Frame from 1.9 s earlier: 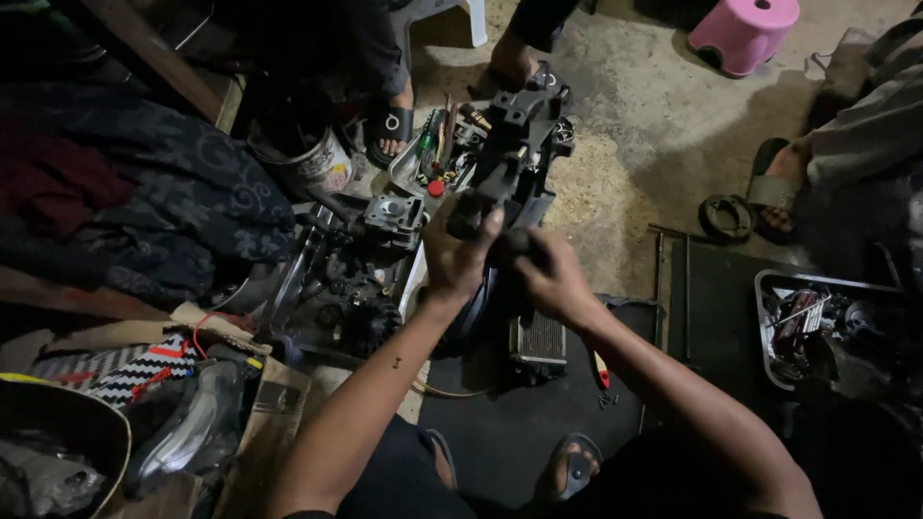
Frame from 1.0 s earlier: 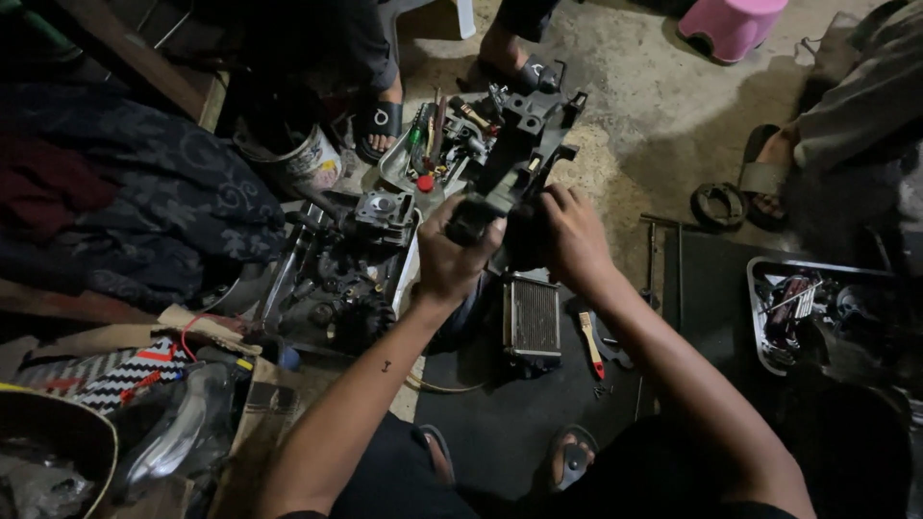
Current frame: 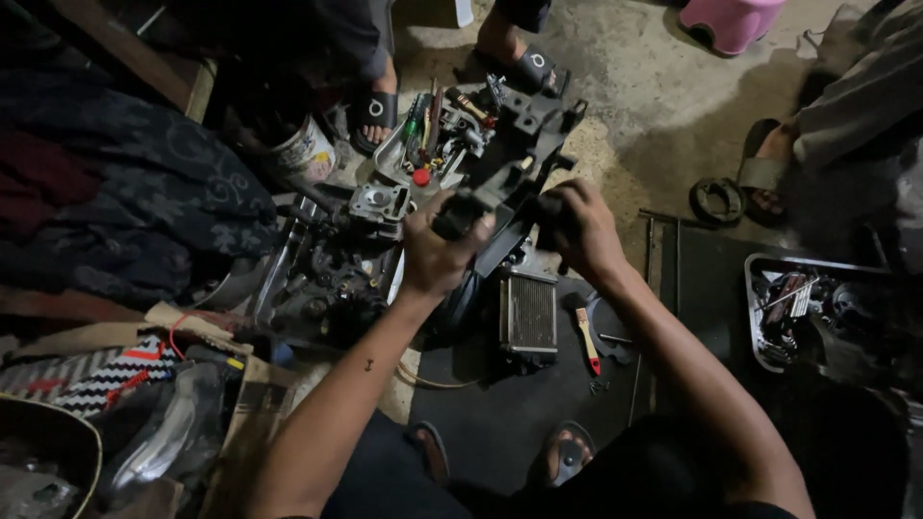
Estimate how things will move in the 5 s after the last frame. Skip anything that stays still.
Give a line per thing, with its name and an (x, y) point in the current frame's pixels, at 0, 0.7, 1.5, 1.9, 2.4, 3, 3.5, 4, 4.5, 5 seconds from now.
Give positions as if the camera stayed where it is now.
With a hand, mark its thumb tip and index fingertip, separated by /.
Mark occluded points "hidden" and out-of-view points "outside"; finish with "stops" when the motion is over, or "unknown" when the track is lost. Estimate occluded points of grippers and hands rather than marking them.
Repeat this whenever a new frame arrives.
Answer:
black plastic radiator fan shroud: (516, 173) (521, 167) (485, 164) (480, 156) (486, 161) (486, 163) (499, 133) (489, 135) (462, 129) (458, 135)
dark cleaning rag: (551, 216) (557, 208) (550, 222) (536, 225) (532, 225) (537, 232) (542, 223) (495, 246) (485, 269) (484, 249)
left hand: (493, 219)/(477, 216) (487, 235)/(467, 217) (443, 181)/(409, 176) (437, 181)/(410, 176) (449, 188)/(427, 184) (443, 184)/(418, 179) (457, 189)/(417, 157) (448, 170)/(411, 203) (430, 167)/(406, 172) (427, 167)/(401, 173)
right hand: (555, 226)/(546, 194) (554, 218)/(550, 192) (552, 233)/(553, 188) (536, 221)/(531, 197) (529, 230)/(528, 210) (527, 236)/(534, 226) (534, 217)/(546, 206) (499, 250)/(498, 222) (499, 293)/(488, 245) (495, 259)/(483, 212)

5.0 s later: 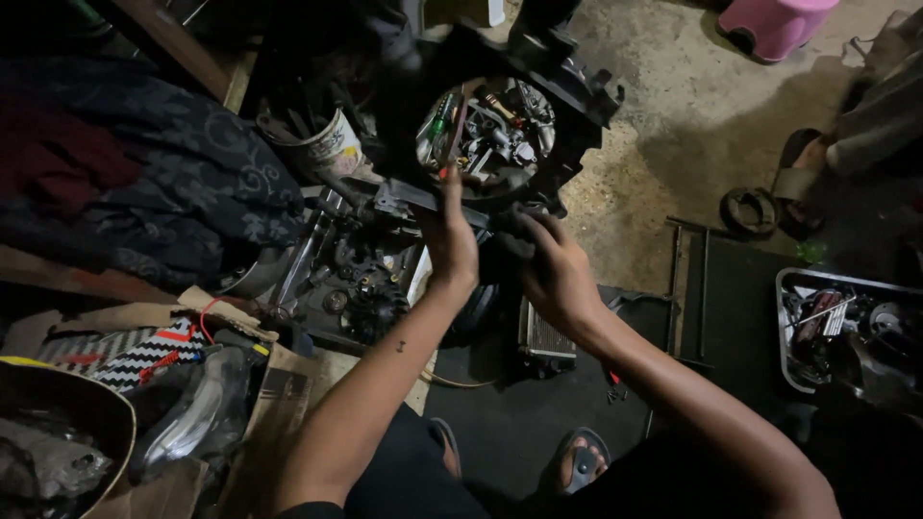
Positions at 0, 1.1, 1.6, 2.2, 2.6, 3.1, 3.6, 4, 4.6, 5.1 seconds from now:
black plastic radiator fan shroud: (493, 133) (510, 145) (517, 149) (533, 160) (510, 142) (519, 145) (520, 150) (536, 156) stops
dark cleaning rag: (512, 248) (518, 252) (508, 266) (517, 266) (526, 253) (514, 263) (534, 271) (533, 251) (529, 247) (525, 248)
left hand: (462, 163)/(432, 169) (474, 190)/(446, 184) (483, 199)/(455, 188) (484, 201)/(464, 188) (477, 190)/(453, 180) (487, 185)/(451, 173) (491, 193)/(463, 183) (513, 208)/(476, 184) (501, 210)/(468, 184) (501, 208)/(470, 181)
right hand: (522, 259)/(513, 211) (525, 268)/(522, 227) (521, 284)/(503, 241) (522, 277)/(510, 255) (529, 281)/(517, 235) (515, 286)/(492, 229) (543, 286)/(522, 253) (540, 277)/(515, 229) (533, 259)/(510, 226) (532, 273)/(510, 229)

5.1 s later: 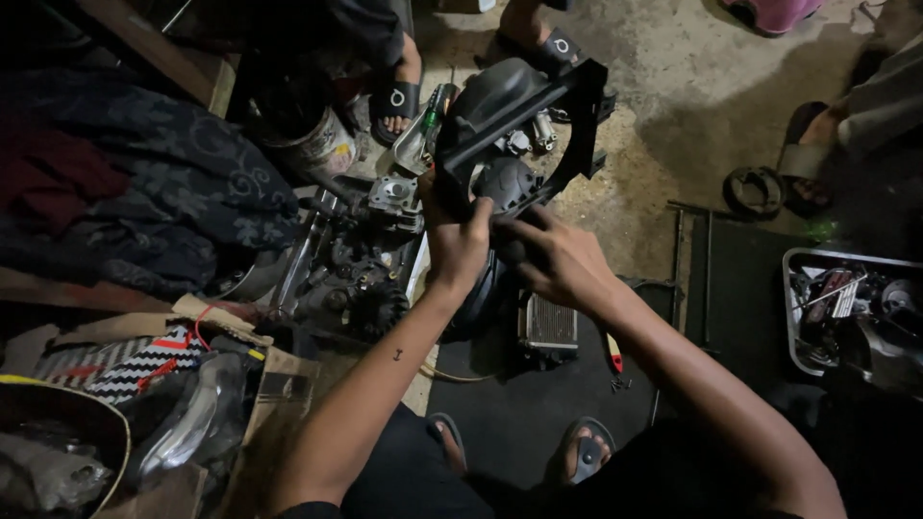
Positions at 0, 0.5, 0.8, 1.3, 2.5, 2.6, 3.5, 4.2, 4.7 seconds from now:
black plastic radiator fan shroud: (519, 141) (488, 134) (503, 135) (499, 137) (513, 142) (512, 143) (508, 145) (501, 145) (499, 149)
dark cleaning rag: (513, 242) (527, 250) (548, 221) (524, 233) (511, 247) (509, 246) (526, 235) (558, 214) (552, 220)
left hand: (485, 203)/(453, 177) (465, 195)/(425, 168) (473, 204)/(439, 178) (468, 204)/(435, 175) (476, 211)/(451, 178) (476, 213)/(450, 179) (478, 215)/(451, 180) (471, 216)/(444, 185) (472, 218)/(445, 184)
right hand: (522, 267)/(498, 223) (530, 268)/(514, 221) (554, 235)/(537, 188) (527, 259)/(511, 210) (519, 269)/(492, 226) (516, 266)/(490, 227) (530, 259)/(509, 210) (559, 226)/(546, 184) (554, 233)/(539, 188)

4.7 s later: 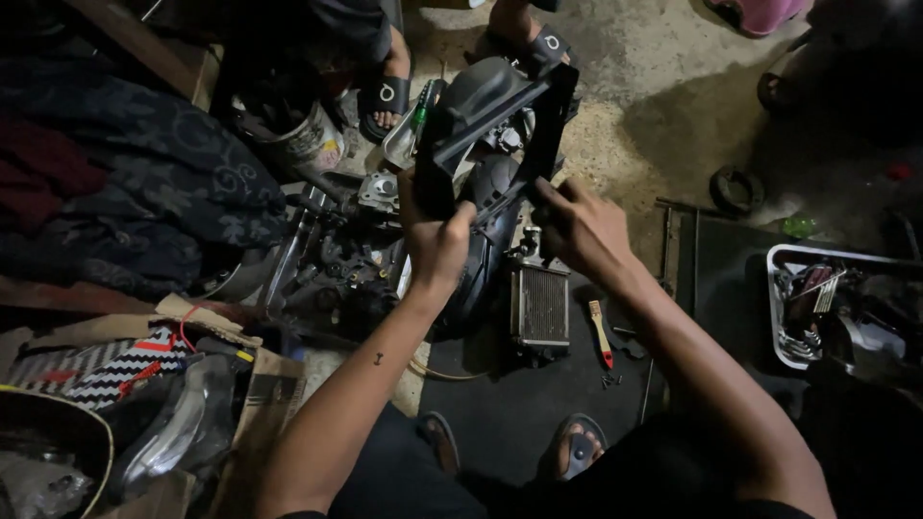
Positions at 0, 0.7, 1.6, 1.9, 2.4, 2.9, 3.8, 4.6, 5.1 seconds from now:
black plastic radiator fan shroud: (496, 144) (493, 146) (478, 149) (481, 150) (483, 150) (454, 127) (485, 137) (466, 123) (466, 121)
dark cleaning rag: (547, 216) (537, 221) (531, 223) (511, 247) (511, 247) (568, 206) (536, 244) (529, 201) (567, 195)
left hand: (468, 214)/(440, 180) (465, 214)/(438, 179) (461, 212)/(430, 176) (462, 211)/(433, 179) (464, 201)/(457, 189) (441, 187)/(422, 173) (482, 190)/(451, 178) (459, 188)/(425, 170) (460, 201)/(452, 197)
right hand: (549, 229)/(534, 185) (543, 242)/(530, 194) (540, 244)/(523, 196) (520, 266)/(495, 219) (520, 270)/(502, 221) (581, 216)/(567, 173) (538, 253)/(537, 230) (543, 223)/(517, 190) (567, 205)/(561, 171)

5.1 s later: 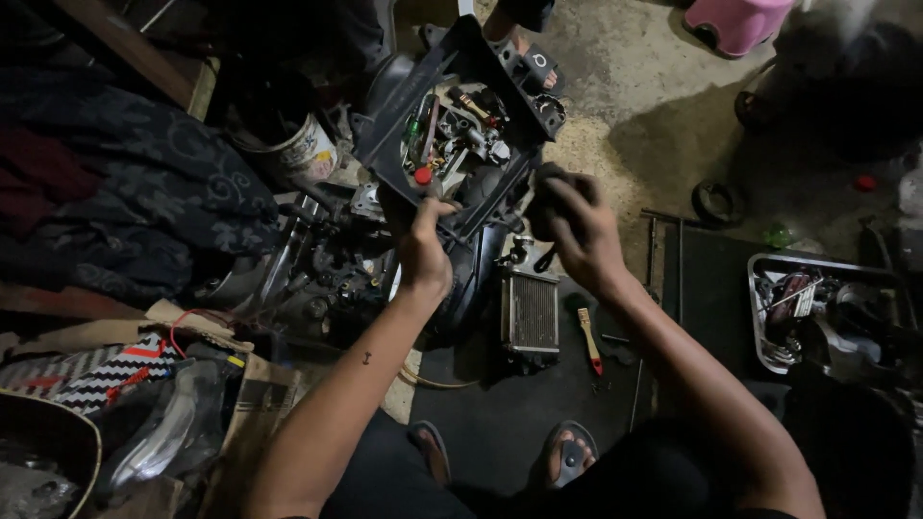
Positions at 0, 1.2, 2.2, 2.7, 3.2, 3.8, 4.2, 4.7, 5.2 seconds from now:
black plastic radiator fan shroud: (456, 133) (462, 151) (469, 149) (469, 143) (458, 140) (462, 146) (463, 150) (452, 139) (461, 134)
dark cleaning rag: (554, 203) (535, 231) (523, 237) (517, 246) (513, 231) (521, 240) (508, 260) (547, 221) (573, 206)
left hand: (451, 209)/(444, 205) (449, 203)/(450, 199) (464, 207)/(450, 194) (455, 198)/(453, 193) (453, 201)/(445, 189) (461, 212)/(445, 187) (452, 207)/(437, 187) (441, 205)/(433, 209) (427, 206)/(428, 201)
right hand: (554, 213)/(547, 180) (552, 234)/(524, 206) (532, 252)/(504, 222) (531, 244)/(500, 219) (526, 253)/(498, 220) (544, 242)/(496, 226) (530, 253)/(500, 222) (559, 221)/(541, 191) (595, 198)/(590, 171)

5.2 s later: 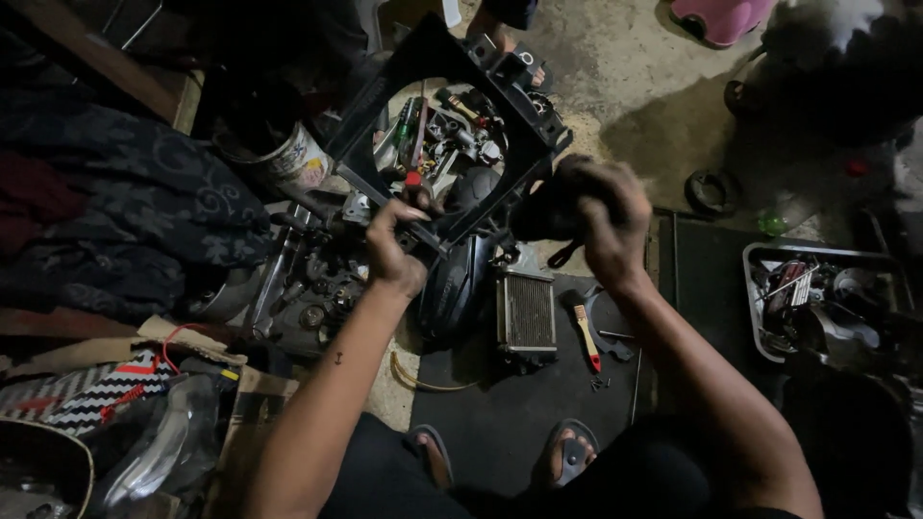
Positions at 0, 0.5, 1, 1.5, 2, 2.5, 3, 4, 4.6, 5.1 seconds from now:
black plastic radiator fan shroud: (444, 136) (489, 142) (478, 155) (487, 135) (461, 149) (487, 217) (499, 232) (511, 264) (485, 244) (504, 229)
dark cleaning rag: (560, 205) (551, 211) (560, 251) (540, 245) (515, 265) (548, 211) (535, 229) (528, 249) (560, 208) (556, 223)
left hand: (412, 209)/(413, 204) (484, 206)/(448, 182) (459, 204)/(471, 218) (449, 216)/(378, 147) (441, 200)/(372, 174) (459, 227)/(428, 157) (501, 246)/(482, 174) (501, 284)/(507, 191) (474, 239)/(454, 187) (466, 234)/(437, 192)
right hand: (581, 197)/(575, 169) (566, 171)/(552, 158) (570, 200)/(560, 190) (558, 193)/(546, 187) (508, 245)/(502, 234) (537, 213)/(555, 160) (533, 209)/(543, 185) (514, 243)/(515, 226) (607, 161)/(595, 176) (584, 173)/(601, 168)

